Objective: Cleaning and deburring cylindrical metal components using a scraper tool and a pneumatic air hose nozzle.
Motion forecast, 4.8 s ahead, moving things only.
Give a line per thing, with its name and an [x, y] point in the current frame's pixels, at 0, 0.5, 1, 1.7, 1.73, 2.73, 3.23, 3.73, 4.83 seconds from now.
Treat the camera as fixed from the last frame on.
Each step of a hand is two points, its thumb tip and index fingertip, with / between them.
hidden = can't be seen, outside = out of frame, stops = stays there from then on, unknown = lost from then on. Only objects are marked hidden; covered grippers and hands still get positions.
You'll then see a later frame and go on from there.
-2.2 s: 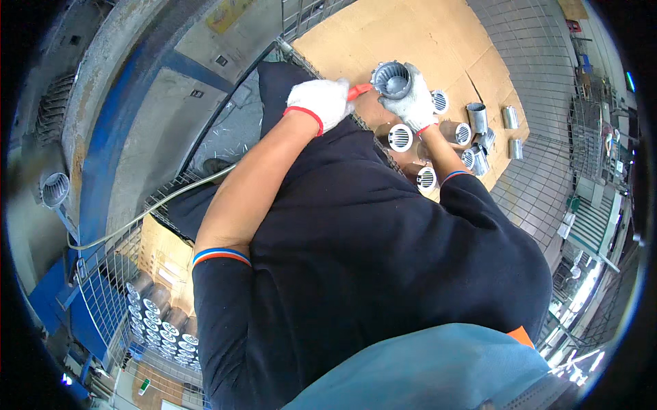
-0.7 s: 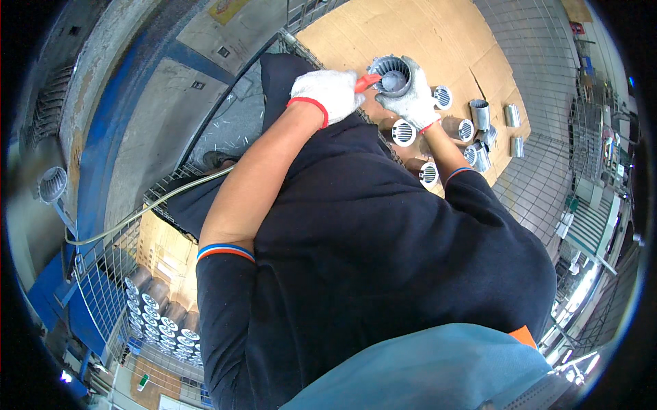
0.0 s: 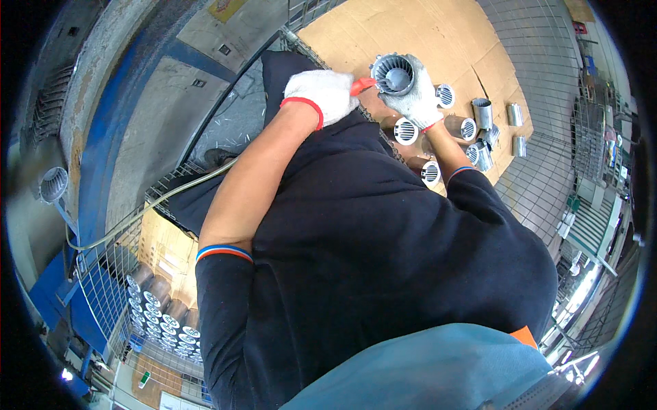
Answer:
red air blow gun: [360, 86] [364, 81] [359, 84] [151, 136] [143, 146] [77, 127] stops
slotted metal cylinder: [394, 75] [391, 76] [388, 77] [456, 64] [452, 62] [445, 89] hidden hidden hidden
left hand: [358, 102]/[342, 94] [361, 96]/[343, 89] [354, 98]/[340, 91] [178, 125]/[160, 118] [168, 135]/[150, 131] [74, 186]/[53, 197] [60, 236]/[65, 234] [53, 236]/[59, 233] [57, 240]/[59, 232]
right hand: [383, 86]/[398, 63] [380, 88]/[398, 60] [378, 92]/[396, 59] [430, 55]/[430, 47] [429, 58]/[429, 52] unknown

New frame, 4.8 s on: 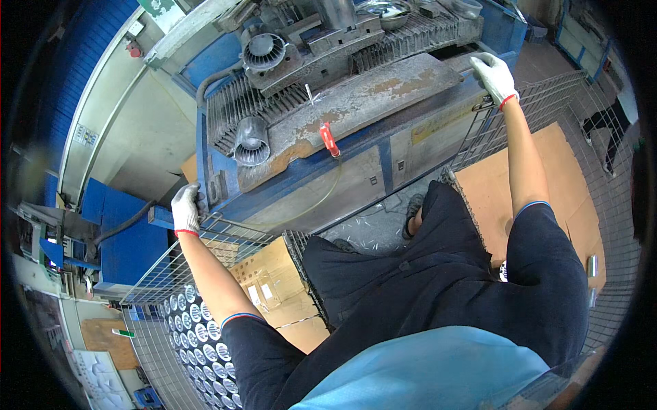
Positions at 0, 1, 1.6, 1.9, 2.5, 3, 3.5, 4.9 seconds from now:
slotted metal cylinder: [338, 13] [338, 13] [338, 13] [338, 13] [338, 13] [322, 20] [358, 49] [382, 69]
slotted metal cylinder: [264, 50] [264, 50] [264, 50] [264, 50] [264, 50] [264, 50] [264, 50] [297, 40]
left hand: [193, 185]/[198, 183] [191, 184]/[198, 186] [191, 184]/[197, 185] [191, 184]/[198, 185] [193, 182]/[199, 186] [192, 180]/[199, 185] [192, 175]/[189, 174] [249, 147]/[239, 136]
right hand: [471, 59]/[470, 60] [470, 59]/[470, 60] [471, 59]/[471, 60] [472, 59]/[471, 60] [469, 59]/[472, 48] [307, 15]/outside [361, 66]/[356, 27] [286, 34]/[304, 8]

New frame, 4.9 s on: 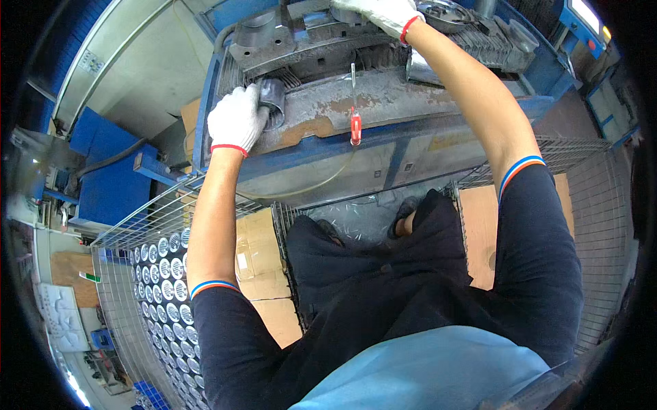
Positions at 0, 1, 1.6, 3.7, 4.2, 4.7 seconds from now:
slotted metal cylinder: [347, 9] [350, 7] outside stops
slotted metal cylinder: [267, 101] [234, 55] [250, 22] hidden hidden hidden
slotted metal cylinder: hidden hidden hidden [265, 367] [236, 351] [249, 343]
left hand: [261, 109]/[253, 93] [208, 72]/[202, 55] [234, 24]/[225, 18] [275, 376]/[253, 355] [268, 353]/[240, 343] [239, 345]/[228, 332]
right hand: outside [353, 6]/outside [499, 87]/[505, 81] unknown

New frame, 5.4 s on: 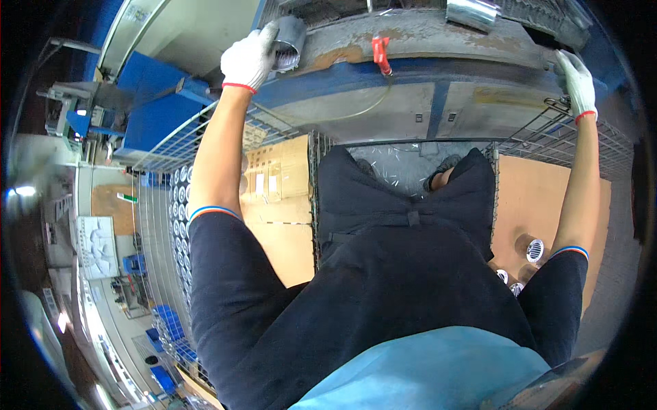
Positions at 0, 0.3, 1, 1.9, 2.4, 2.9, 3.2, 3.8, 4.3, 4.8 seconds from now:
left hand: [267, 49]/[273, 28] [278, 41]/[281, 24] [220, 63]/[225, 63] [216, 63]/[220, 66] [215, 62]/[221, 66] [211, 64]/[214, 63] stops
right hand: [559, 52]/[558, 49] [554, 51]/[553, 50] [560, 54]/[559, 55] [560, 51]/[559, 54] [560, 51]/[560, 54] outside outside outside unknown

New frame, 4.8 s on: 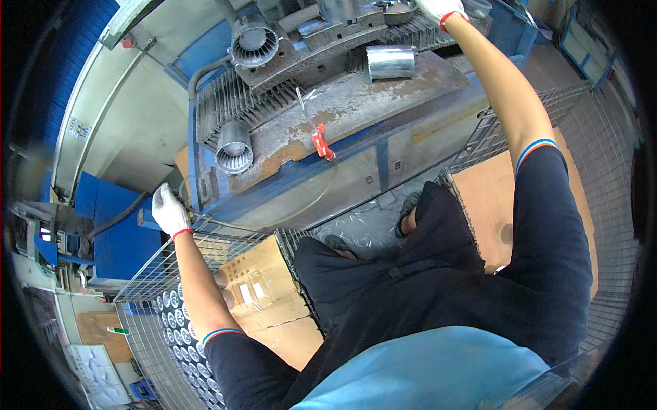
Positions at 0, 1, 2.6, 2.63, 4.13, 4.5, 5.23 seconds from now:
red air blow gun: [321, 141] [321, 141] [485, 231] [485, 231] [482, 228] [481, 227] [429, 167]
slotted metal cylinder: [391, 63] [394, 61] [509, 222] [509, 222] [502, 221] [502, 221] [511, 190]
left hand: [164, 184]/[167, 184] [163, 181]/[163, 180] [481, 238]/[470, 231] [481, 238]/[470, 231] [479, 237]/[468, 228] [478, 236]/[466, 228] [437, 180]/[424, 166]
right hand: outside [409, 77]/[400, 44] [498, 229]/[511, 213] [498, 228]/[510, 213] [493, 230]/[508, 209] [491, 230]/[504, 213] [507, 195]/[507, 189]

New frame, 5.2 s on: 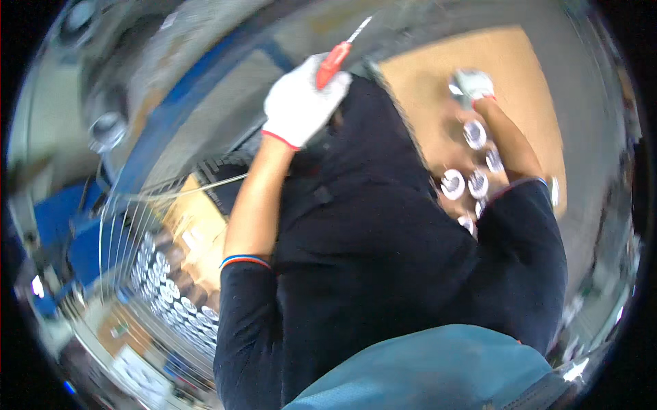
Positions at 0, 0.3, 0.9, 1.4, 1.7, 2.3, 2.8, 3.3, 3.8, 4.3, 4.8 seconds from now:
red air blow gun: [332, 65] [238, 45] [195, 65] stops
slotted metal cylinder: [464, 87] [468, 97] [456, 109] stops
left hand: [344, 79]/[327, 64] [251, 43]/[229, 33] [175, 91]/[140, 88] [84, 158]/[95, 159] [86, 165]/[96, 161] [84, 171]/[84, 170] [84, 167]/[93, 163] stops
right hand: [460, 92]/[460, 85] [465, 98]/[466, 94] outside outside stops

